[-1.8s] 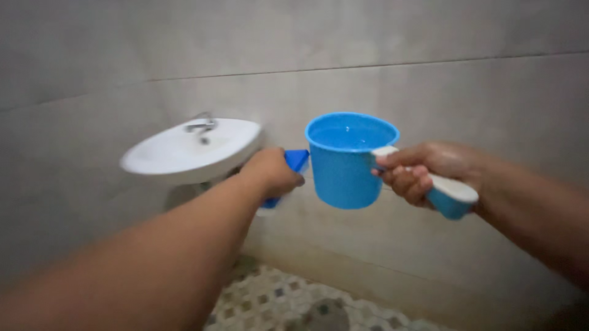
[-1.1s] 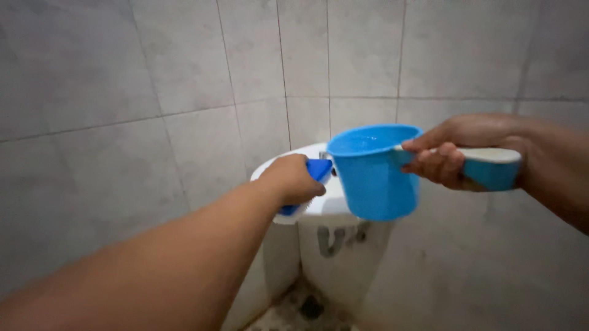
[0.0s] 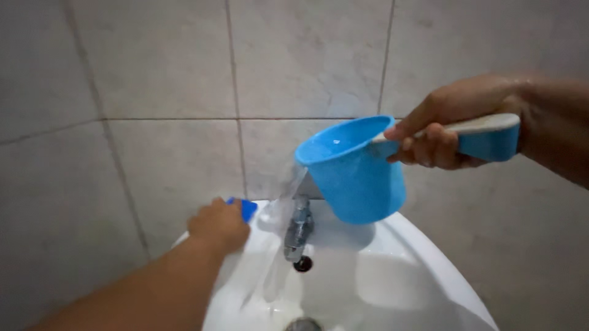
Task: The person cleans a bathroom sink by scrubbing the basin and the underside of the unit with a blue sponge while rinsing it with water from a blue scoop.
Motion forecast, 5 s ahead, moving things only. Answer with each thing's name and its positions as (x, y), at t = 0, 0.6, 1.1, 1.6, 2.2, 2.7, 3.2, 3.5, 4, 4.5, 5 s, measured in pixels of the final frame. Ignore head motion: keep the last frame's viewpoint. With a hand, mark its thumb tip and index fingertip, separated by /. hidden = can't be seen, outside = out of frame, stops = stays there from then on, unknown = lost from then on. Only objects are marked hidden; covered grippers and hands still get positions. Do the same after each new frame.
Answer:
light blue water scoop with white handle: (357, 168) (391, 176) (376, 183) (381, 186) (368, 192) (366, 172) (386, 181) (407, 185) (389, 180) (380, 173) (408, 187)
blue scrub brush with white bristles: (237, 216) (279, 217) (277, 234) (273, 239) (291, 205) (296, 197) (303, 191) (317, 207) (302, 218) (241, 229) (304, 314)
left hand: (240, 225)/(236, 208) (283, 230)/(283, 200) (296, 235)/(284, 210) (295, 234)/(284, 214) (298, 217)/(296, 189) (295, 218)/(298, 195) (330, 213)/(330, 196) (328, 238)/(333, 221) (329, 244)/(330, 227) (257, 232)/(238, 225) (318, 316)/(297, 285)
right hand: (395, 150)/(402, 171) (433, 149)/(441, 169) (406, 168)/(417, 186) (413, 163)/(426, 187) (389, 180)/(403, 194) (379, 161)/(392, 172) (411, 160)/(422, 170) (427, 166)/(439, 176) (400, 177)/(423, 197) (397, 174)/(412, 191) (433, 179)/(448, 200)

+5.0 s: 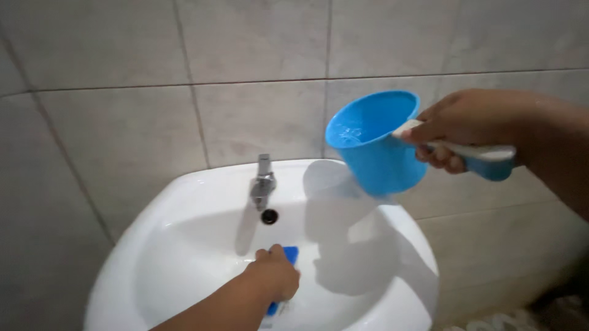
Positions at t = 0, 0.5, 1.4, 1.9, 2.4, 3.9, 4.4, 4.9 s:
light blue water scoop with white handle: (380, 143) (377, 151) (394, 157) (403, 158) (430, 154) (415, 147) (411, 146) (410, 146)
blue scrub brush with white bristles: (282, 276) (252, 290) (318, 271) (336, 252) (322, 169) (348, 181) (302, 191) (255, 200)
left hand: (296, 276)/(273, 251) (238, 317)/(242, 283) (347, 276)/(321, 250) (371, 245)/(344, 225) (321, 179)/(318, 166) (342, 198)/(339, 174) (312, 173)/(304, 163) (300, 195)/(292, 184)
right hand: (404, 133)/(417, 152) (404, 146)/(412, 155) (429, 139)/(429, 147) (456, 137)/(448, 150) (460, 143)/(460, 153) (453, 134)/(447, 149) (455, 131)/(445, 144) (453, 133)/(443, 149)

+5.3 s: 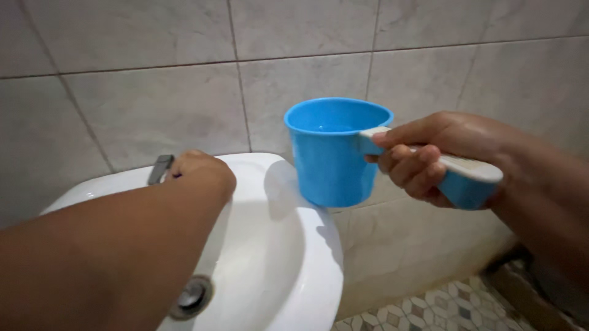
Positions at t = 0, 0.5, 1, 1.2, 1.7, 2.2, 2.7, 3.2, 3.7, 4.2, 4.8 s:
light blue water scoop with white handle: (339, 151) (335, 157) (336, 163) (332, 164) (345, 133) (314, 139) (264, 154) (255, 89) (230, 109) (189, 93) (152, 93)
blue scrub brush with white bristles: (176, 176) (247, 166) (259, 254) (266, 208) (246, 167) (235, 231) (180, 289) (27, 253) (170, 181) (110, 204) (111, 191)
left hand: (220, 170)/(207, 159) (251, 175)/(234, 166) (272, 263)/(254, 236) (281, 220)/(263, 190) (247, 182)/(229, 161) (254, 228)/(228, 196) (209, 269)/(182, 251) (29, 246)/(15, 240) (159, 190)/(160, 177) (115, 211)/(114, 200) (110, 201)/(109, 196)
right hand: (384, 136)/(381, 151) (376, 144)/(375, 161) (382, 146)/(371, 163) (380, 147)/(371, 166) (353, 165)/(372, 179) (331, 183)/(353, 196) (295, 189)/(329, 210) (254, 141)/(271, 150) (232, 152)/(249, 158) (200, 140)/(218, 156) (157, 156)/(182, 162)

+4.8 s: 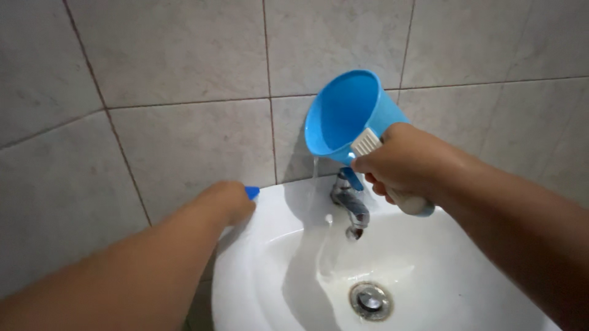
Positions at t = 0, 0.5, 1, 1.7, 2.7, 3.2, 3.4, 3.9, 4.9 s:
light blue water scoop with white handle: (354, 120) (349, 124) (349, 123) (372, 128) (404, 144) (413, 141) (420, 144) (428, 148) (439, 146)
blue scrub brush with white bristles: (246, 198) (257, 205) (277, 204) (318, 185) (285, 192) (269, 190) (254, 207) (298, 285) (340, 269)
left hand: (248, 206)/(240, 202) (258, 210)/(252, 197) (295, 215)/(282, 191) (308, 196)/(306, 195) (293, 203)/(281, 182) (278, 202)/(264, 181) (268, 218)/(250, 188) (299, 312)/(298, 273) (343, 300)/(335, 259)
right hand: (354, 167)/(366, 173) (348, 172)/(361, 177) (349, 173)/(363, 179) (372, 174)/(387, 178) (417, 170)/(436, 189) (425, 170)/(446, 187) (432, 170)/(453, 186) (444, 171)/(464, 189) (461, 181)/(478, 196)

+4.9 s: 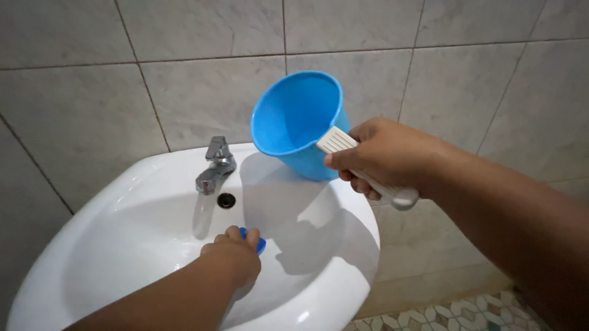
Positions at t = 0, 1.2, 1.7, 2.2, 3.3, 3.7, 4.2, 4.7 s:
light blue water scoop with white handle: (302, 123) (297, 133) (290, 137) (287, 138) (288, 129) (287, 135) (286, 128) (283, 133)
blue scrub brush with white bristles: (248, 246) (200, 275) hidden hidden hidden hidden hidden (231, 296)
left hand: (242, 275)/(249, 237) (221, 254)/(228, 226) unknown
right hand: (323, 161)/(343, 177) (318, 169)/(334, 185) (313, 170)/(329, 186) (309, 176)/(326, 189) (310, 184)/(325, 184) (312, 192)/(326, 190) (312, 184)/(326, 183) (312, 189)/(329, 189)

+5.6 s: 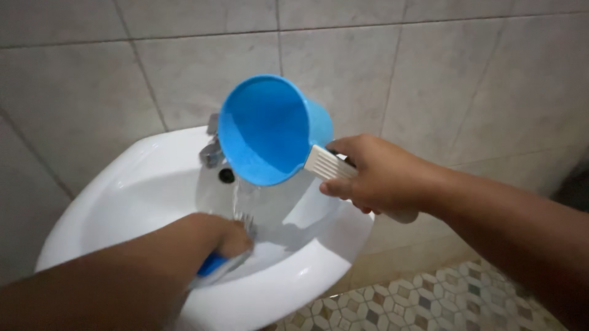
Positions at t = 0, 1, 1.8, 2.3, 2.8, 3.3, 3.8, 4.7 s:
light blue water scoop with white handle: (274, 131) (283, 130) (287, 114) (275, 116) (273, 115) (273, 117) (269, 119) (256, 119)
blue scrub brush with white bristles: (219, 260) (220, 256) (295, 229) (281, 229) (251, 245) (221, 261) (234, 261) (264, 230)
left hand: (255, 250)/(249, 222) (244, 252)/(219, 242) (328, 191)/(317, 196) (298, 220)/(276, 197) (251, 219)/(239, 208) (249, 239)/(245, 232) (259, 240)/(254, 233) (263, 232)/(262, 209)
right hand: (318, 188)/(326, 173) (340, 190)/(341, 170) (329, 175)/(344, 171) (317, 177)/(329, 166) (312, 173)/(324, 167) (314, 176)/(321, 165) (308, 180)/(322, 169) (301, 178)/(311, 167)

